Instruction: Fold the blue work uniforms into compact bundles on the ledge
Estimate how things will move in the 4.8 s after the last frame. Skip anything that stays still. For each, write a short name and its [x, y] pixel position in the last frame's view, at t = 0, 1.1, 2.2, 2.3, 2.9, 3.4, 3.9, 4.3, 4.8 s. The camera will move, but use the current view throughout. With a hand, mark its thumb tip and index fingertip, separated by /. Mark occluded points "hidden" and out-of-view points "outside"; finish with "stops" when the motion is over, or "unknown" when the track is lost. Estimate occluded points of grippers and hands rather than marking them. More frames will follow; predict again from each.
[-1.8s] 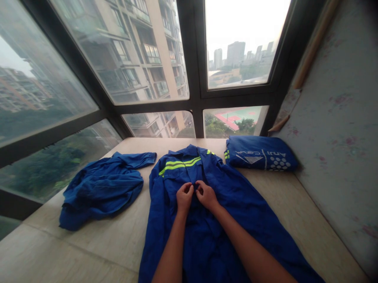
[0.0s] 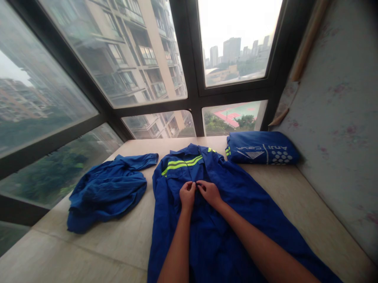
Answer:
blue work jacket with neon yellow chest stripes: [203, 214] [203, 215] [204, 213] [204, 213] [204, 214] [201, 209] [198, 206] stops
left hand: [195, 182]/[195, 183] [196, 184]/[195, 185] [196, 185]/[194, 184] [196, 185]/[194, 184] [196, 185]/[196, 184] [186, 175]/[190, 171] [188, 171]/[189, 170] stops
right hand: [199, 186]/[196, 183] [198, 183]/[194, 183] [198, 181]/[197, 182] [198, 182]/[197, 183] [201, 181]/[200, 183] [193, 172]/[191, 172] [194, 170]/[192, 169] stops

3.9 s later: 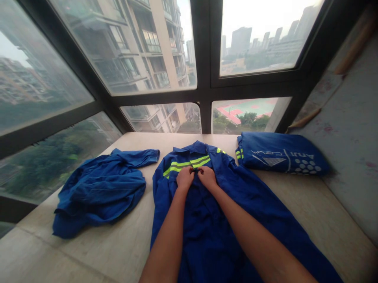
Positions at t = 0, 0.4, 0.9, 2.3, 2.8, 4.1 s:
blue work jacket with neon yellow chest stripes: [202, 214] [202, 213] [203, 213] [201, 214] [201, 212] [209, 207]
left hand: [193, 173]/[194, 172] [193, 170]/[195, 169] [195, 171]/[196, 170] [194, 168]/[193, 170] [194, 169]/[194, 170] [190, 164]/[188, 165]
right hand: [199, 172]/[197, 170] [200, 171]/[196, 169] [199, 173]/[196, 168] [198, 175]/[195, 170] [196, 171]/[196, 172] [231, 222]/[220, 212]

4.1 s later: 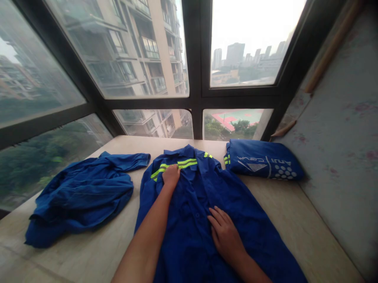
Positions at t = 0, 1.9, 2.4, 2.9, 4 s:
blue work jacket with neon yellow chest stripes: [196, 212] [193, 214] [191, 219] [192, 212] [193, 214]
left hand: [180, 169]/[179, 170] [113, 246]/[112, 225] [104, 228]/[100, 229] outside outside
right hand: [216, 227]/[206, 217] [263, 244]/[254, 230] [269, 208]/[265, 202] outside [296, 281]/[287, 260]

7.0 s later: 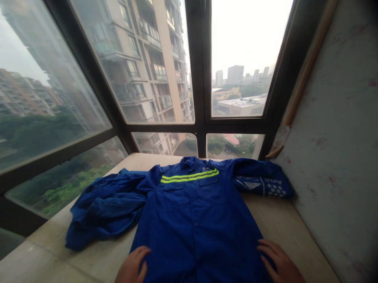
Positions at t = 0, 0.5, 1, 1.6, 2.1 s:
blue work jacket with neon yellow chest stripes: [194, 222] [195, 215] [194, 209] stops
left hand: [144, 262]/[151, 254] [194, 192]/[195, 185] [192, 172]/[190, 168] [192, 173]/[190, 173] [193, 180]/[193, 172]
right hand: [262, 257]/[255, 250] [217, 224]/[210, 214] stops

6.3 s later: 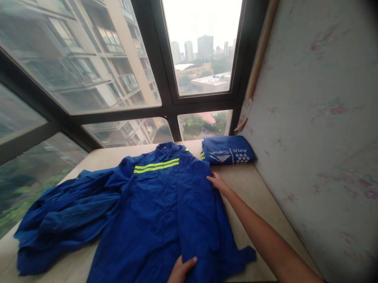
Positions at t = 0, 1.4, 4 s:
blue work jacket with neon yellow chest stripes: [168, 211] [166, 213] [159, 205]
left hand: [195, 258]/[197, 252] [179, 257]/[182, 262] [144, 239]/[155, 228]
right hand: [206, 175]/[207, 174] [205, 222]/[199, 210] unknown

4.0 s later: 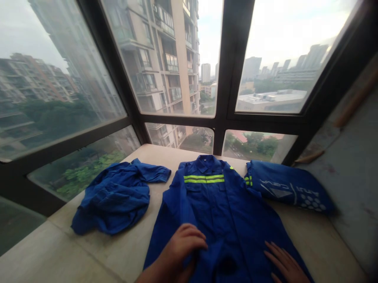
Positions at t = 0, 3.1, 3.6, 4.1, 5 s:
blue work jacket with neon yellow chest stripes: [210, 222] hidden hidden [218, 234] hidden
left hand: [193, 256]/[204, 247] [144, 238]/[147, 235] unknown

